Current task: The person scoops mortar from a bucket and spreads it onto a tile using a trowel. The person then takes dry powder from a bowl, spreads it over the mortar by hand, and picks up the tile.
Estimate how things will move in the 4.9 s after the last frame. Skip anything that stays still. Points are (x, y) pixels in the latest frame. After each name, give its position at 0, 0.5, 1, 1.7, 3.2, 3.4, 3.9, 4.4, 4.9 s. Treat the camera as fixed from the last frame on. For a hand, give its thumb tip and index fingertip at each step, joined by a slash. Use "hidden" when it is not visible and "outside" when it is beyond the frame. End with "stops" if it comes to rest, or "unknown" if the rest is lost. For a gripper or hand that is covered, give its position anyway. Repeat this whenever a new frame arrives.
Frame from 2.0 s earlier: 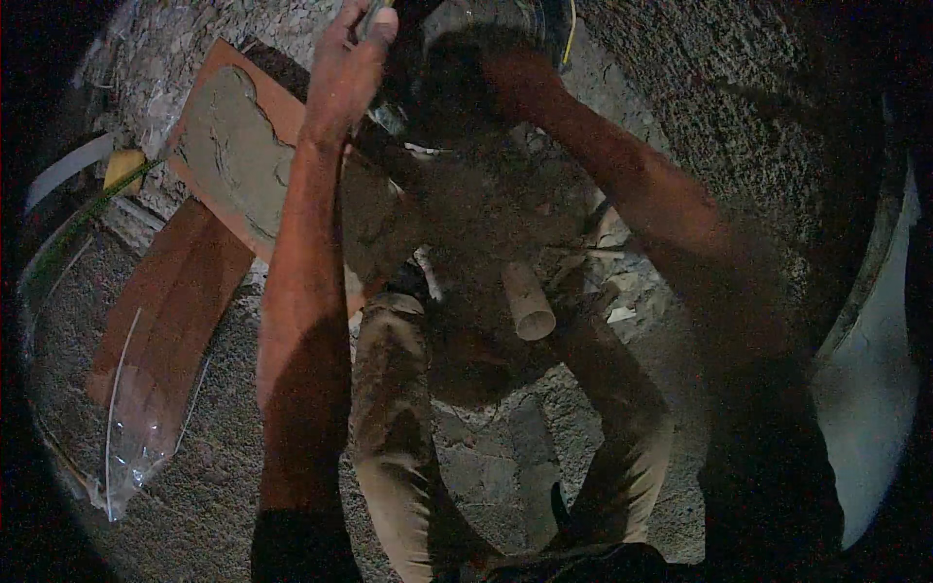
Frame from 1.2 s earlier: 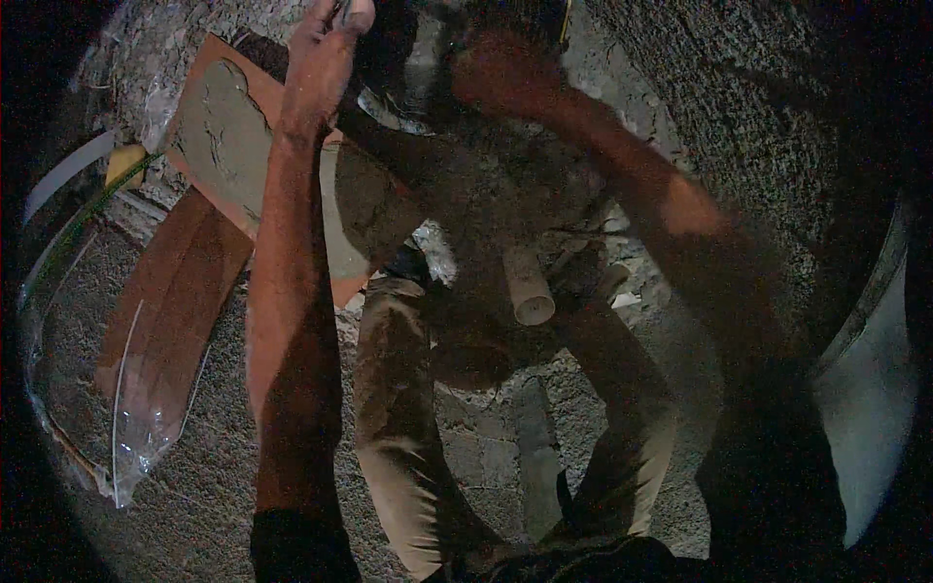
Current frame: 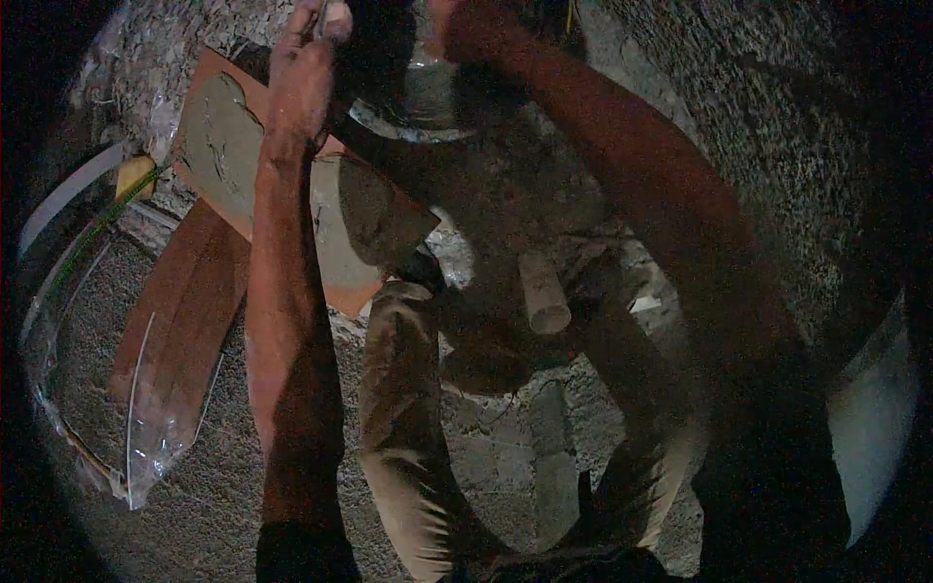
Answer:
black mortar bucket with yellow handle: (443, 61) (450, 55) (457, 51) (449, 47) (465, 53) (453, 56) (460, 68) (382, 3) (382, 3)
mortar-coated rectangular tile: (306, 185) (306, 185) (306, 185) (306, 185) (306, 185) (306, 185) (306, 185) (306, 185) (336, 138)
wooden-handled trowel: (433, 44) (451, 45) (450, 47) (454, 53) hidden hidden (462, 108) (406, 140) (288, 182)
left hand: (342, 42)/(339, 16) (336, 51)/(340, 17) (354, 42)/(346, 20) (354, 24)/(345, 8) (419, 78)/(407, 46) (394, 85)/(391, 69) (382, 67)/(377, 48) (249, 146)/(256, 137) (395, 289)/(401, 282)
right hand: (446, 50)/(444, 26) (472, 56)/(467, 32) (463, 36)/(454, 12) (488, 64)/(473, 46) (461, 67)/(457, 50) (442, 68)/(437, 65) (444, 79)/(438, 89) (431, 148)/(419, 143) (293, 220)/(308, 181)

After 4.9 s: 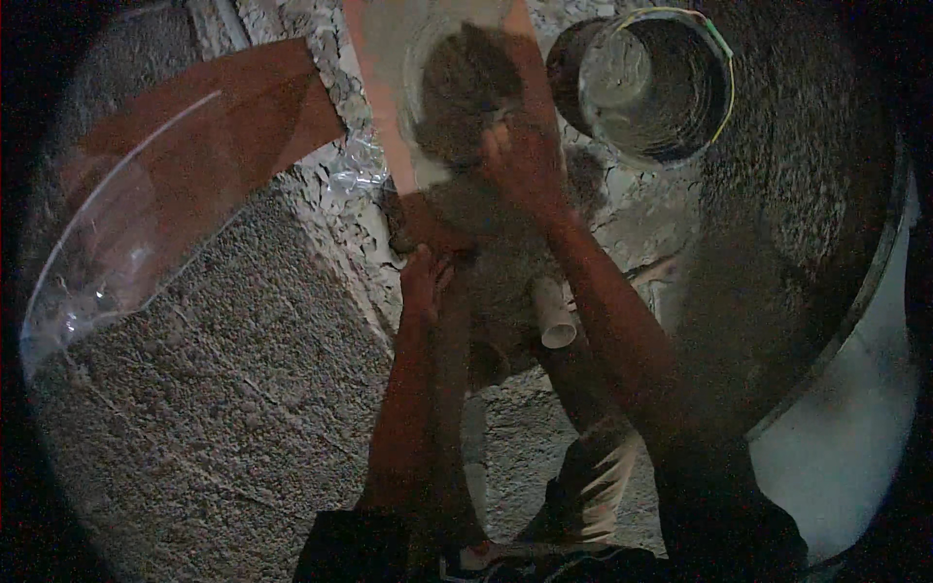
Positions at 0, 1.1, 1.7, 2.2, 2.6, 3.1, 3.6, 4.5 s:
mortar-coated rectangular tile: (455, 95) (469, 101) (479, 97) (481, 95) (474, 104) (473, 118) (477, 120) (467, 72)
wooden-handled trowel: (488, 109) (453, 52) (441, 4) outside (479, 85) (473, 154) (503, 162) (543, 111)
left hand: (436, 254)/(432, 250) (443, 246)/(441, 243) (448, 263)/(444, 261) (451, 261)/(446, 259) (445, 258)/(438, 255) (439, 242)/(429, 237) (444, 237)/(432, 230) (450, 249)/(435, 240)
right hand: (473, 141)/(495, 121) (462, 45)/(480, 57) (443, 5)/(453, 20) outside/(464, 7) (490, 85)/(504, 92) (489, 154)/(503, 152) (523, 163)/(527, 152) (546, 137)/(569, 139)

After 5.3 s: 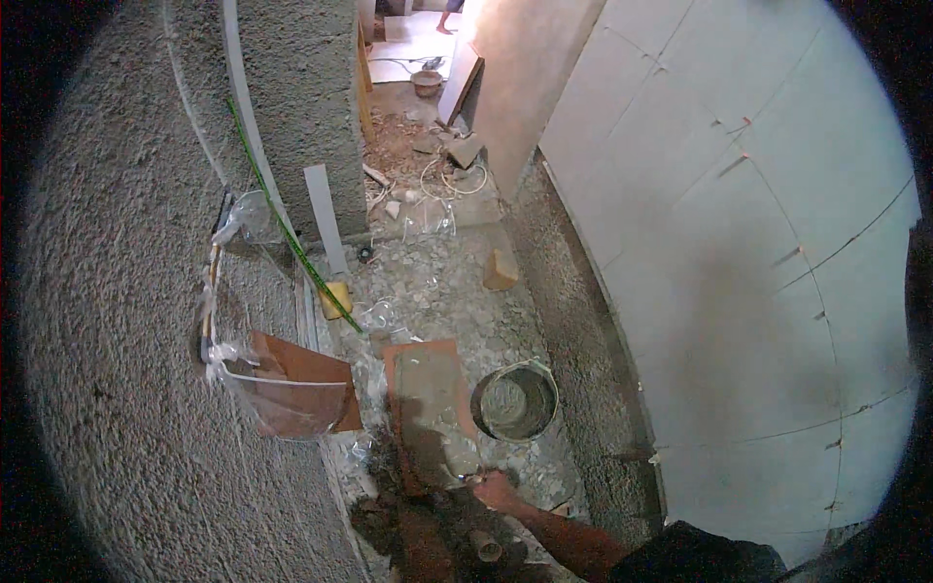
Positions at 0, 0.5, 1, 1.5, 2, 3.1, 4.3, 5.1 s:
mortar-coated rectangular tile: (430, 414) (423, 405) (435, 409) (435, 407) (439, 413) (430, 420) (446, 425) (445, 435)
wooden-handled trowel: (464, 478) (453, 458) (440, 475) (438, 418) (461, 385) (433, 368) (469, 444) (454, 438)
left hand: (438, 466)/(424, 460) (406, 527)/(392, 521) (397, 543)/(382, 536) (399, 553)/(383, 546) (409, 555)/(393, 547) (408, 495)/(407, 496) (417, 483)/(415, 485) (413, 481)/(415, 486)
right hand: (474, 483)/(477, 478) (451, 481)/(455, 466) (421, 486)/(429, 481) (430, 431)/(435, 440) (464, 394)/(469, 391) (431, 371)/(432, 367) (474, 448)/(474, 447) (454, 442)/(451, 435)

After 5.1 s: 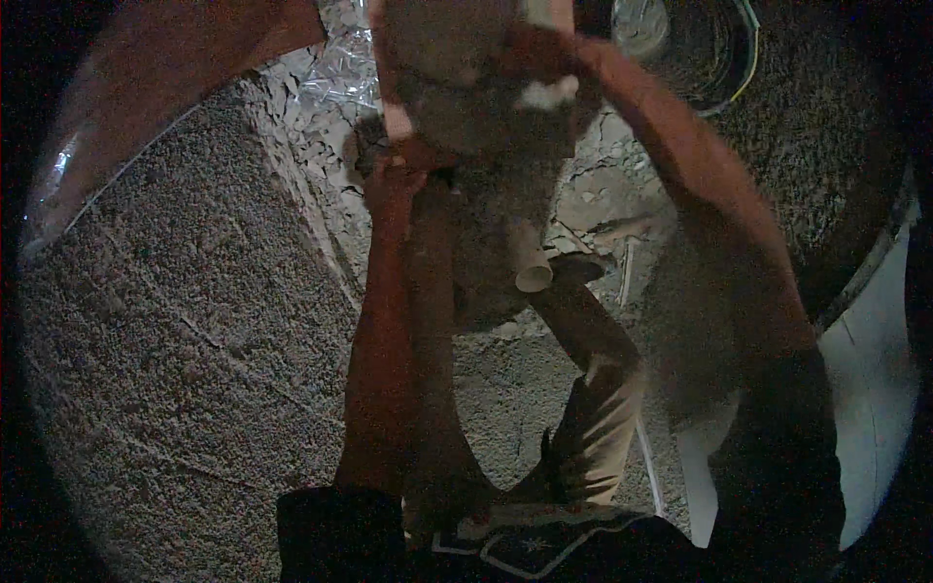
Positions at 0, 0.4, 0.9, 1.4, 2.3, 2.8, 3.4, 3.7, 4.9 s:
mortar-coated rectangular tile: (474, 51) (433, 42) (461, 53) (443, 50) (467, 59) (467, 64) (470, 67) (457, 77) (492, 27)
wooden-handled trowel: (496, 61) (559, 123) (626, 148) (463, 160) (493, 129) (498, 117) (469, 197) (520, 202) (522, 58)
left hand: (395, 153)/(402, 156) (370, 157)/(384, 148) (386, 155)/(390, 146) (376, 163)/(373, 150) (389, 155)/(387, 142) (387, 153)/(391, 145) (392, 152)/(389, 147) (384, 163)/(385, 158) (397, 149)/(416, 150)
right hand: (494, 69)/(488, 53) (592, 144)/(583, 150) (617, 177)/(615, 159) (487, 203)/(484, 175) (506, 148)/(521, 138) (509, 123)/(537, 118) (470, 236)/(483, 218) (520, 228)/(535, 217) (524, 87)/(514, 57)

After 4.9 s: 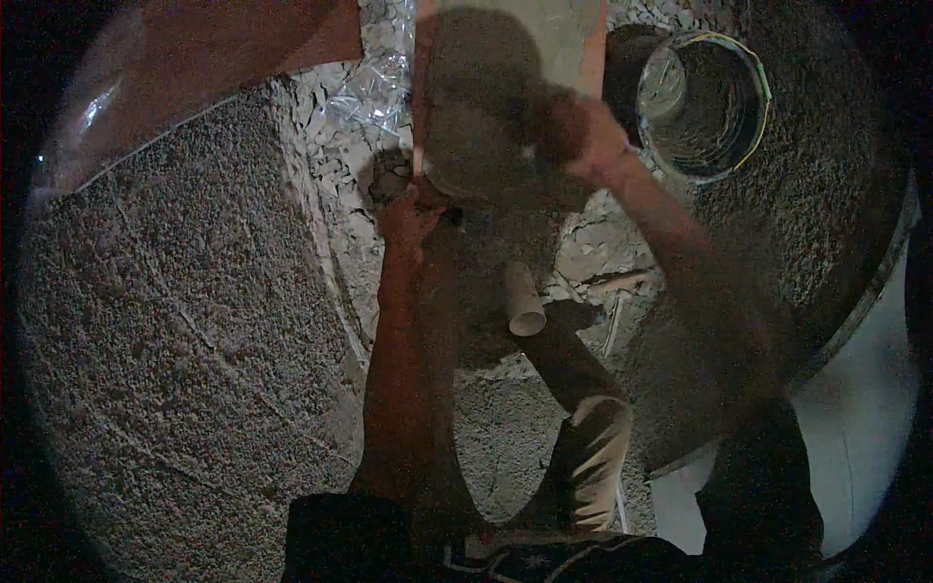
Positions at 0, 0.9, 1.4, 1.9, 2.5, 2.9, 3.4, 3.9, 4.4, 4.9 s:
mortar-coated rectangular tile: (509, 80) (499, 62) (489, 65) (476, 70) (479, 62) (474, 64) (466, 67) (460, 54) (466, 57) (484, 73)
wooden-handled trowel: (536, 117) (500, 13) outside (517, 14) (546, 16) (521, 152) (556, 145) (572, 147) (670, 121) (671, 103)
left hand: (403, 187)/(419, 191) (396, 196)/(411, 201) (402, 200)/(415, 206) (394, 198)/(407, 204) (395, 194)/(407, 200) (392, 194)/(402, 199) (392, 199)/(390, 200) (386, 190)/(397, 198) (389, 197)/(385, 191) (373, 216)/(388, 213)
right hand: (534, 145)/(529, 115) (504, 10)/(517, 6) outside outside/(551, 12) (555, 7)/(565, 27) (544, 158)/(555, 166) (582, 147)/(553, 171) (602, 168)/(574, 168) (690, 144)/(698, 146) (537, 329)/(546, 324)

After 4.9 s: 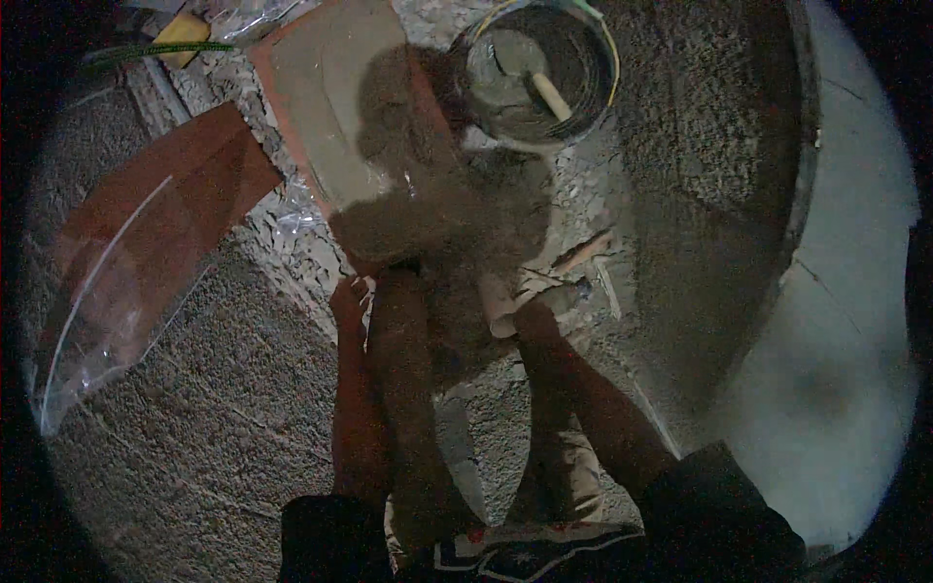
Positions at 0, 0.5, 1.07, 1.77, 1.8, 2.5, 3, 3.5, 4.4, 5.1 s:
mortar-coated rectangular tile: (364, 128) (364, 128) (328, 129) (332, 154) (338, 153) (523, 86) stops
left hand: (330, 285)/(342, 276) (261, 258)/(272, 254) (253, 165)/(266, 171) (250, 219)/(265, 218) (253, 220)/(267, 215) (415, 42)/(420, 60) (380, 139)/(372, 133) (377, 259)/(371, 255) (393, 252)/(401, 251) (401, 246)/(407, 243)
right hand: (507, 321)/(513, 313) (476, 273)/(482, 263) (449, 196)/(445, 193) (488, 245)/(476, 241) (494, 247)/(481, 242) (597, 178)/(572, 172) (594, 174)/(580, 170) (505, 156)/(513, 143) (355, 92)/(347, 85) outside

